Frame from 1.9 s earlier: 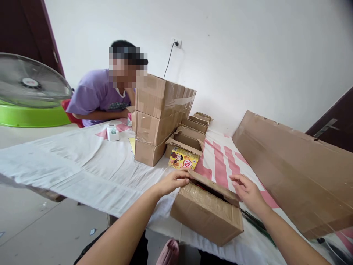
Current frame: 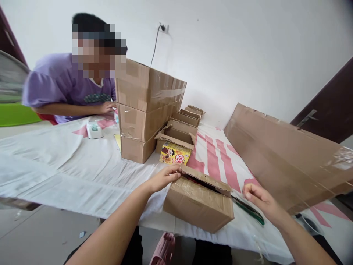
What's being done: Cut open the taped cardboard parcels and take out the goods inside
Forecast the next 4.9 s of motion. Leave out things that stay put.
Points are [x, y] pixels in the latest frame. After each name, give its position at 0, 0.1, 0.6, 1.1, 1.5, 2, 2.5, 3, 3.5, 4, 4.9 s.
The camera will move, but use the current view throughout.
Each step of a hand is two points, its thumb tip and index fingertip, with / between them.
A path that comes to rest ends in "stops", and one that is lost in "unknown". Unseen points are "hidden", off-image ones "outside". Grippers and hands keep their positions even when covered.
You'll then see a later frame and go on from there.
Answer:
small taped cardboard box: [199, 199] [200, 199] [201, 200] [200, 202] [200, 202] [200, 204] [199, 204] [193, 205] [195, 205] stops
green-handled knife: [249, 210] [249, 210] [249, 210] [249, 210] [244, 208] [243, 206] [237, 194] [218, 200] [213, 200] [211, 194] [198, 185]
left hand: [183, 175]/[184, 178] [183, 174]/[185, 178] [184, 180]/[184, 180] [186, 180]/[182, 181] [184, 180]/[180, 182] [181, 196]/[182, 187] [183, 193]/[182, 187] [183, 194]/[180, 189] [183, 193]/[182, 188] [183, 192]/[184, 187] [187, 196]/[188, 189]
right hand: [244, 194]/[248, 201] [252, 213]/[258, 220] [263, 239]/[262, 236] [258, 217]/[255, 214] [243, 213]/[239, 204] [246, 211]/[240, 201] [238, 199]/[237, 188] [227, 203]/[209, 194] [227, 207]/[202, 198] [222, 199]/[202, 196] [200, 188]/[194, 181]

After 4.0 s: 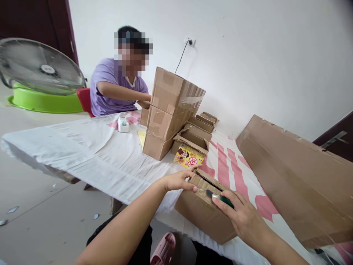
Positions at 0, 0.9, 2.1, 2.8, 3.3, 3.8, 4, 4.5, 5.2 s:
small taped cardboard box: [207, 208] [209, 209] [210, 211] [211, 209] [210, 207] [211, 207] [210, 206] [214, 204] [213, 203]
green-handled knife: [224, 200] [213, 189] [215, 190] [232, 211] [229, 206] [230, 200] [231, 198] [277, 224] outside
right hand: [234, 207]/[214, 200] [213, 192]/[208, 184] [216, 193]/[212, 187] [223, 209]/[215, 198] [218, 203]/[212, 188] [222, 199]/[215, 184] [226, 199]/[220, 183] [269, 219]/[260, 203] outside

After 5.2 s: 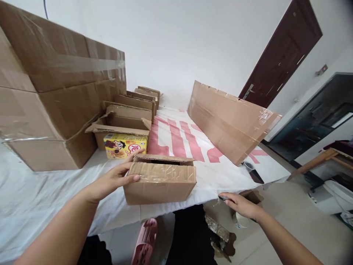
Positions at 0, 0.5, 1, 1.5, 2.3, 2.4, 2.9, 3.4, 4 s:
small taped cardboard box: [160, 180] [161, 180] [162, 181] [157, 185] [156, 189] [155, 190] [155, 186] stops
green-handled knife: [232, 202] [230, 203] [209, 172] [168, 176] [161, 168] [153, 164] [170, 178] [168, 180] [171, 176]
left hand: [142, 175]/[148, 170] [142, 175]/[148, 170] [138, 173]/[146, 172] [133, 172]/[139, 174] [137, 175]/[133, 179] [136, 175]/[132, 179] [136, 174]/[129, 180] [136, 176]/[127, 181] [136, 174]/[131, 179]
right hand: [225, 201]/[218, 195] [230, 210]/[218, 195] [210, 176]/[203, 169] [157, 179]/[149, 173] [152, 169]/[147, 161] [150, 167]/[145, 158] [157, 182]/[149, 175] [159, 182]/[151, 177] [159, 180]/[152, 172]

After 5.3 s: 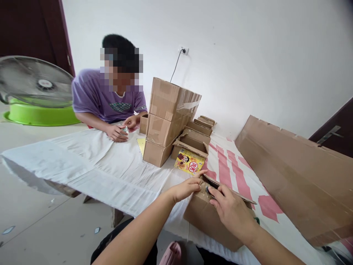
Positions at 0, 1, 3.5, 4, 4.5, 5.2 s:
small taped cardboard box: [215, 211] [220, 211] [228, 212] stops
green-handled knife: [227, 202] [291, 254] hidden hidden hidden outside
clear tape scrap: hidden hidden hidden hidden outside [252, 253]
left hand: [202, 190]/[199, 193] [202, 189]/[200, 194] outside outside [234, 257]/[241, 264] [244, 259]/[240, 244]
right hand: [214, 199]/[208, 188] [268, 214]/[256, 202] unknown

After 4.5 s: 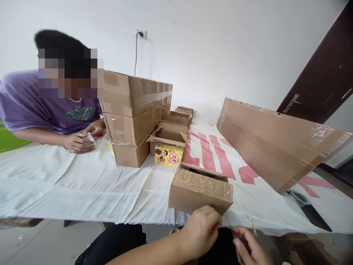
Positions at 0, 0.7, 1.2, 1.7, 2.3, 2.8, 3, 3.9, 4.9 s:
clear tape scrap: [227, 227] [229, 216] [229, 218] [247, 214] hidden hidden hidden hidden hidden
left hand: [214, 224]/[220, 227] [220, 223]/[217, 213] [225, 233]/[224, 223] [224, 245]/[226, 244] [194, 183]/[195, 179] [186, 175]/[187, 168] [186, 175]/[188, 170] [187, 176]/[191, 174] [188, 176]/[192, 175]
right hand: [234, 238]/[230, 233] [238, 209]/[235, 212] [237, 216]/[235, 223] [250, 214]/[248, 216] [251, 202]/[247, 204] [213, 179]/[207, 179] [213, 176]/[207, 176] [213, 175]/[211, 179] [213, 174]/[210, 180]

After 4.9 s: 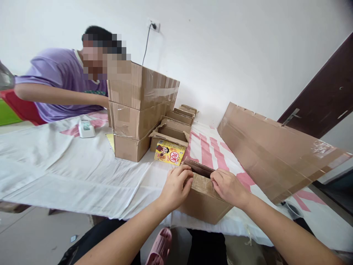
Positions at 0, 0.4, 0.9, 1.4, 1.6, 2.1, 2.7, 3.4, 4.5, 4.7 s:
small taped cardboard box: [204, 193] [204, 194] [205, 194] [206, 194] [205, 193] [205, 193] [206, 195] [211, 199] stops
thin strip of clear tape: hidden hidden hidden hidden hidden hidden [213, 182] [221, 187] [250, 194] [259, 232]
left hand: [190, 178]/[194, 177] [191, 179]/[194, 177] [191, 179]/[194, 176] [191, 179]/[195, 177] [191, 179]/[195, 177] [191, 180]/[195, 177] [192, 182]/[196, 178] [198, 188]/[202, 180] [197, 188]/[199, 176] [197, 188]/[198, 169]
right hand: [216, 179]/[213, 184] [216, 180]/[212, 185] [213, 178]/[213, 176] [216, 181]/[206, 185] [213, 178]/[209, 184] [212, 176]/[209, 180] [218, 179]/[216, 183] [226, 187]/[225, 191] [258, 199]/[258, 199] [256, 227]/[254, 230]

